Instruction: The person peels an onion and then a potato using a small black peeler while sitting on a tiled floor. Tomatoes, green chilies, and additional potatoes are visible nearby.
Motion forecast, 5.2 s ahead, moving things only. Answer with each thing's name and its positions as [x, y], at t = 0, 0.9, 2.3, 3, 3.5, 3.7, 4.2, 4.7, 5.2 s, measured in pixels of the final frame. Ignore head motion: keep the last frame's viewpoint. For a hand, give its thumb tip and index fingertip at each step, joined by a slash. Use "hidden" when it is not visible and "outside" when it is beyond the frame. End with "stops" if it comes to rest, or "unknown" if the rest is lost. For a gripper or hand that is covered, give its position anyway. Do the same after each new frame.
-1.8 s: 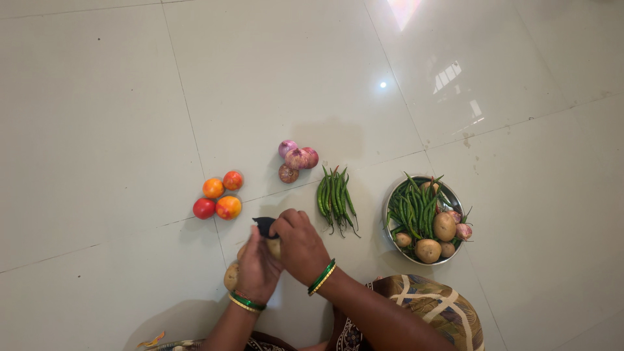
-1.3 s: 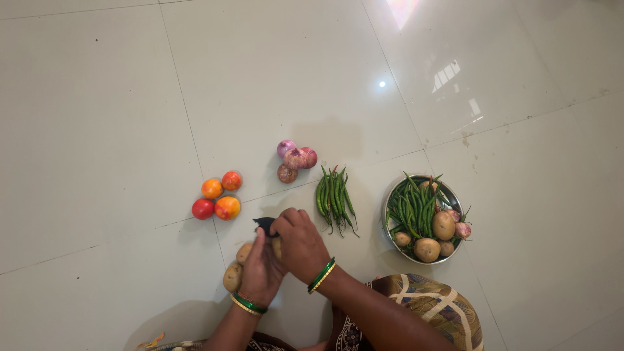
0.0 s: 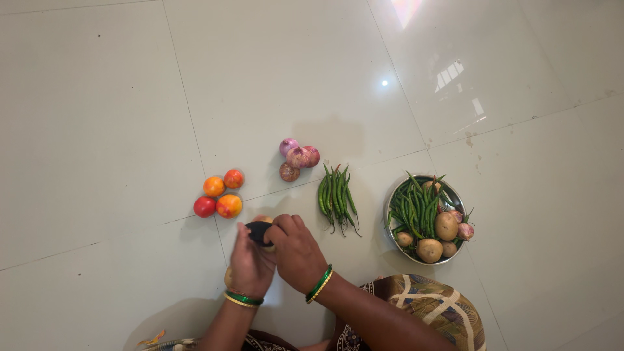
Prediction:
light brown potato: [264, 234] [269, 241] [263, 226] [269, 238] [273, 242] [280, 245] stops
small black peeler: [259, 232] [270, 220] [261, 230] [270, 224] stops
left hand: [239, 221]/[266, 215] [254, 230]/[269, 221] [253, 229]/[261, 215] [254, 231]/[264, 218] [258, 232]/[266, 221] [266, 237]/[273, 226] [268, 239]/[277, 228] stops
right hand: [277, 247]/[269, 239] [287, 232]/[279, 226] [283, 243]/[275, 236] [288, 234]/[280, 228] stops

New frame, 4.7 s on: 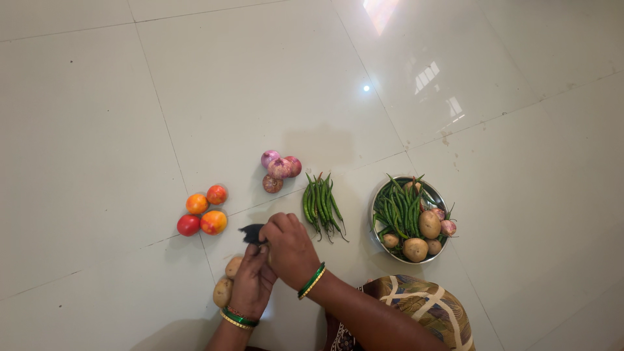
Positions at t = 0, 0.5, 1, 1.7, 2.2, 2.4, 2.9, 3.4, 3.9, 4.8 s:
light brown potato: [267, 253] [268, 253] [263, 250] [266, 251] [269, 254] [262, 253] [266, 250] [268, 254] [267, 259] [244, 257]
left hand: [259, 248]/[264, 236] [259, 246]/[260, 233] [253, 246]/[254, 229] [263, 251]/[264, 232] [263, 249]/[262, 230] [253, 247]/[255, 230] [256, 243]/[258, 225] [257, 242]/[267, 231] [254, 245]/[269, 238] [229, 240]/[247, 239]
right hand: [270, 243]/[265, 237] [270, 243]/[263, 235] [272, 244]/[265, 236] [271, 249]/[264, 238] [271, 245]/[266, 236] [270, 252]/[262, 243] [268, 244]/[261, 235] [268, 244]/[262, 235] [269, 246]/[263, 237] [264, 259]/[256, 248]

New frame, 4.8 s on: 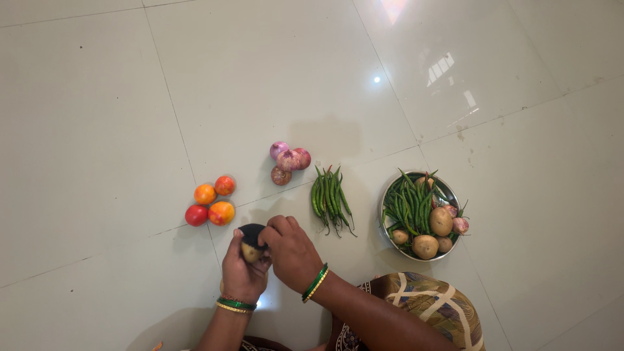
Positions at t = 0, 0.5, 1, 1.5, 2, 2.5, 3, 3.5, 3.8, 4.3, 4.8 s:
light brown potato: [253, 250] [257, 248] [262, 248] [269, 250] [270, 251] [271, 252] [270, 251] [268, 248] [255, 232] [255, 231] [261, 234]
left hand: [238, 232]/[256, 232] [242, 231]/[261, 229] [245, 231]/[263, 228] [255, 232]/[270, 227] [255, 235]/[272, 230] [254, 236]/[270, 230] [255, 236]/[272, 235] [250, 236]/[270, 231] [241, 234]/[255, 221] [243, 234]/[256, 219] [255, 236]/[266, 225]

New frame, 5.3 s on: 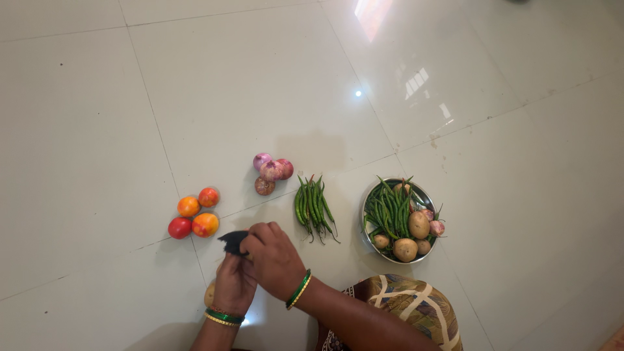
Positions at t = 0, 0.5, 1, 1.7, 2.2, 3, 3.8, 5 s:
light brown potato: [245, 251] [246, 239] [257, 246] [258, 249] [248, 235] [248, 238] [251, 248] [242, 242]
small black peeler: [235, 243] [248, 227] [249, 223] [248, 227] [238, 238] [237, 238] [242, 231] [250, 221]
left hand: [237, 248]/[246, 238] [229, 236]/[241, 224] [246, 241]/[253, 228] [249, 242]/[257, 230] [234, 239]/[247, 224] [235, 238]/[247, 232] [237, 240]/[252, 236] [228, 239]/[236, 225]
right hand: [248, 258]/[244, 248] [262, 243]/[256, 234] [260, 242]/[257, 231] [258, 243]/[254, 234] [247, 260]/[245, 249] [247, 259]/[245, 247] [250, 250]/[248, 241] [264, 238]/[255, 230]

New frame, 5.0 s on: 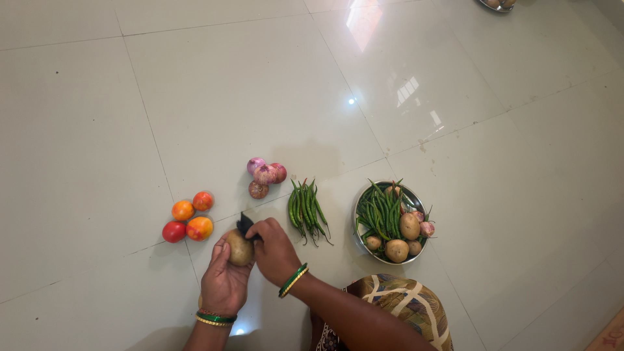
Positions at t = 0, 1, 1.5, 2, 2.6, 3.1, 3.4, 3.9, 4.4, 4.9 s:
light brown potato: [239, 248] [239, 255] [256, 252] [242, 254] [238, 251] [240, 252] [255, 252] [248, 251] [240, 243] [251, 245]
small black peeler: [247, 226] [232, 237] [250, 225] [231, 236] [236, 234] [239, 231] [242, 231] [238, 235] [243, 225] [244, 225]
left hand: [225, 245]/[232, 231] [231, 251]/[233, 237] [249, 254]/[254, 235] [243, 255]/[244, 239] [243, 256]/[237, 241] [238, 252]/[238, 238] [256, 261]/[257, 245] [252, 255]/[251, 240] [236, 246]/[235, 232] [254, 256]/[248, 235]
right hand: [261, 243]/[251, 235] [246, 256]/[240, 246] [267, 233]/[259, 228] [247, 254]/[240, 242] [255, 249]/[245, 242] [255, 246]/[247, 240] [258, 241]/[252, 235] [257, 248]/[247, 242] [259, 240]/[252, 233] [262, 233]/[253, 226]

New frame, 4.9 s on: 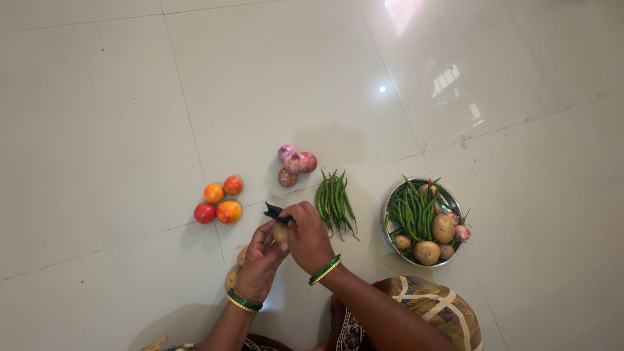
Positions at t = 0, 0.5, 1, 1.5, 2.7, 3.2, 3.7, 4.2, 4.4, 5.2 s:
light brown potato: [281, 233] [268, 234] [268, 233] [280, 240] [257, 225] [272, 237] [271, 235] [260, 228] [272, 228] [278, 226]
small black peeler: [276, 214] [267, 221] [276, 214] [273, 218] [266, 217] [271, 213] [265, 222] [268, 217] [273, 211] [282, 208]
left hand: [283, 245]/[278, 223] [272, 241]/[263, 225] [269, 239]/[262, 222] [284, 252]/[278, 229] [262, 234]/[254, 210] [270, 242]/[270, 221] [270, 241]/[274, 225] [255, 228]/[256, 216] [268, 228]/[269, 213] [267, 230]/[269, 211]
right hand: [293, 223]/[285, 216] [285, 235]/[275, 227] [291, 230]/[283, 222] [293, 226]/[285, 220] [281, 235]/[271, 226] [289, 224]/[280, 217] [282, 237]/[270, 230] [282, 234]/[274, 223] [290, 225]/[280, 217] [295, 225]/[287, 214]

